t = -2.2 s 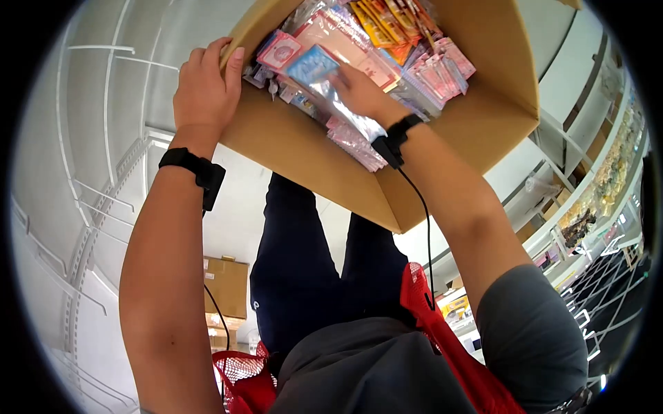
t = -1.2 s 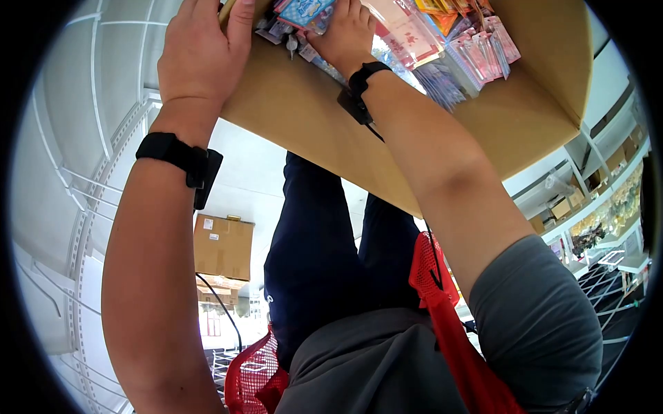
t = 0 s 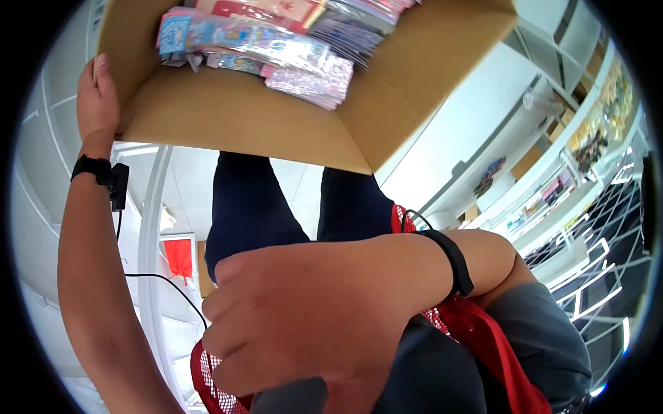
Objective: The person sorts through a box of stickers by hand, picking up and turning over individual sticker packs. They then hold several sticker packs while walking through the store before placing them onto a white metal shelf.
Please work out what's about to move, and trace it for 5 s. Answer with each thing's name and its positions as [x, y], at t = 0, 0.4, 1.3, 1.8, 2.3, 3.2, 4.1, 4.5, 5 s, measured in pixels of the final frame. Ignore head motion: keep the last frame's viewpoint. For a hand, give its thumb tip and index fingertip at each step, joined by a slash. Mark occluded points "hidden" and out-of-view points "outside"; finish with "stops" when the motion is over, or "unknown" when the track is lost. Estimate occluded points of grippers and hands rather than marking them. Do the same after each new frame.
left hand: [105, 56]/[101, 57] [129, 88]/[103, 75] [281, 220]/[271, 207] [381, 199]/[369, 193] [610, 224]/[610, 218] unknown
right hand: outside/[288, 370] [520, 413]/[510, 392] outside [555, 373]/[556, 374] [626, 254]/[637, 245] unknown

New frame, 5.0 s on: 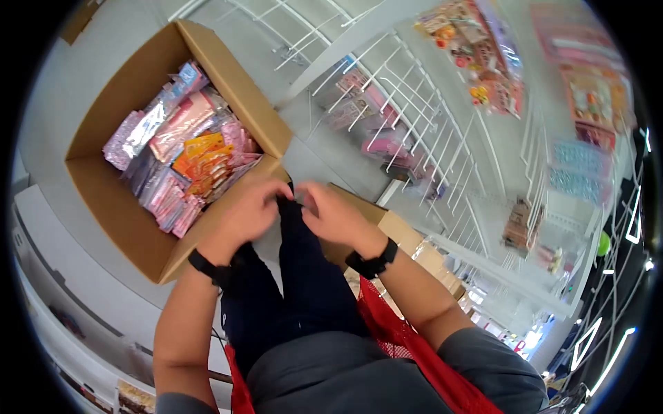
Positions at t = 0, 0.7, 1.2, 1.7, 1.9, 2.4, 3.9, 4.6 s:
bunch of clear sticker packs with blue checkered headers: hidden hidden hidden hidden hidden [322, 91] outside hidden
left hand: [269, 201]/[283, 193] [274, 107]/[272, 109] [276, 109]/[272, 111] [275, 109]/[272, 111] [274, 108]/[272, 110] [276, 108]/[274, 110] outside/[159, 393] unknown
right hand: [306, 209]/[302, 190] [332, 82]/[341, 69] [329, 71]/[340, 61] [328, 71]/[337, 61] [327, 71]/[335, 59] [321, 81]/[329, 72] outside/[143, 403] unknown

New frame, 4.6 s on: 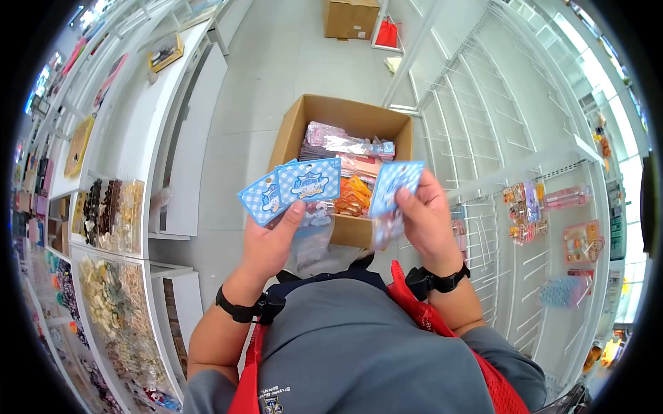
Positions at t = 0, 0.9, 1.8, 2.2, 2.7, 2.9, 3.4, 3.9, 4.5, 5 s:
bunch of clear sticker packs with blue checkered headers: [306, 207] [154, 227] [157, 106] [164, 67] [212, 33] [260, 10] [306, 4] [315, 9] [328, 57] [357, 119]
left hand: [303, 205]/[303, 183] [137, 224]/[158, 204] [167, 119]/[179, 106] [166, 78]/[178, 71] [210, 39]/[218, 41] [244, 18]/[246, 26] [296, 5]/[292, 12] [311, 5]/[309, 9] [330, 54]/[339, 63] [405, 118]/[419, 122]
right hand: [394, 192]/[385, 173] [154, 204]/[158, 192] [146, 101]/[154, 76] [151, 64]/[161, 52] [218, 27]/[218, 23] [267, 3]/[271, 2] [305, 3]/[314, 6] [312, 6]/[316, 8] [327, 56]/[329, 60] [356, 118]/[353, 121]

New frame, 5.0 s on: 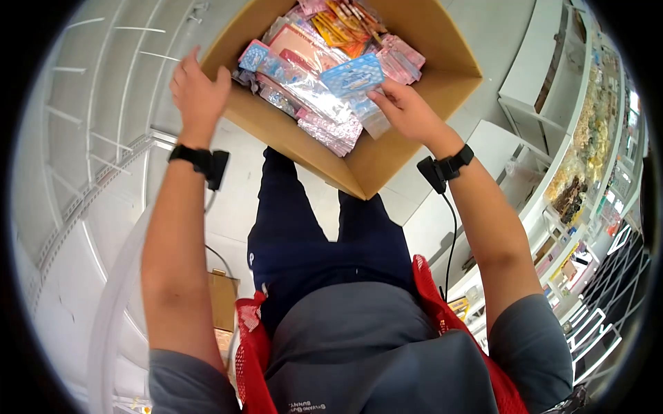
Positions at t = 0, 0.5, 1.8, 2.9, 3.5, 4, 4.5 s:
bunch of clear sticker packs with blue checkered headers: [362, 95] [307, 90] [268, 71] [293, 85] [254, 68] [259, 65] [288, 78]
left hand: [221, 67]/[197, 48] [220, 44]/[212, 41] stops
right hand: [370, 98]/[369, 97] [295, 69]/[295, 67] [258, 70]/[267, 39] [306, 102]/[316, 75] [251, 65]/[256, 35] [249, 64]/[258, 33] [232, 53]/[240, 42]

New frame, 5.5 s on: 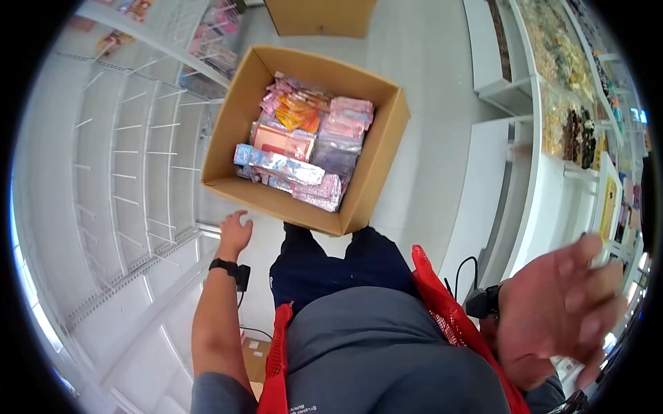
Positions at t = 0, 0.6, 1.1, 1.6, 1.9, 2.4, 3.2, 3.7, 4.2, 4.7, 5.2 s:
left hand: [250, 222]/[243, 210] [301, 258]/[297, 255] [413, 340]/[430, 317] [562, 185]/[565, 169] [571, 117]/[566, 109] [511, 0]/outside outside outside [238, 43]/[234, 46] [233, 59]/[231, 62] [233, 60]/[233, 61]
right hand: [529, 391]/[568, 377] [542, 328]/[545, 317] [438, 312]/[429, 308] [566, 171]/[562, 167] [574, 115]/[571, 110] outside outside outside [222, 38]/[216, 43] [194, 73]/[186, 76] [192, 78]/[180, 81]

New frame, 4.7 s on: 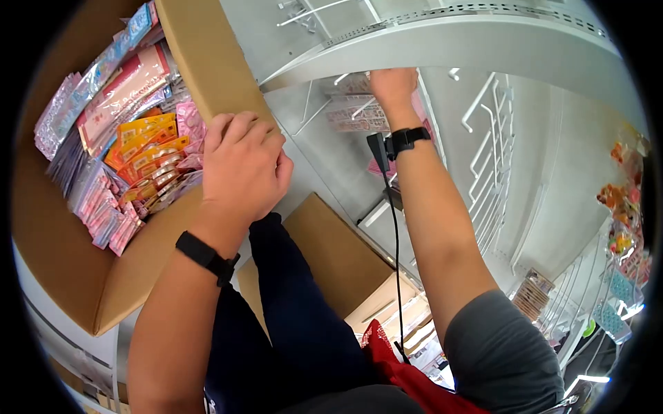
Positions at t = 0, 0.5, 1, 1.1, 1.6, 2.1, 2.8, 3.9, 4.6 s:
stack of clear sticker packs with blue checkered headers: hidden hidden [359, 83] [349, 84] [309, 106] outside hidden hidden hidden
left hand: [277, 152]/[277, 142] [277, 148]/[275, 146] [277, 148]/[274, 147] [278, 149]/[273, 148] [277, 155]/[274, 141] [336, 411]/[350, 391] unknown
right hand: [377, 62]/[392, 51] [374, 53]/[397, 39] [372, 57]/[386, 45] [368, 63]/[378, 50] [341, 114]/[344, 108] outside unknown

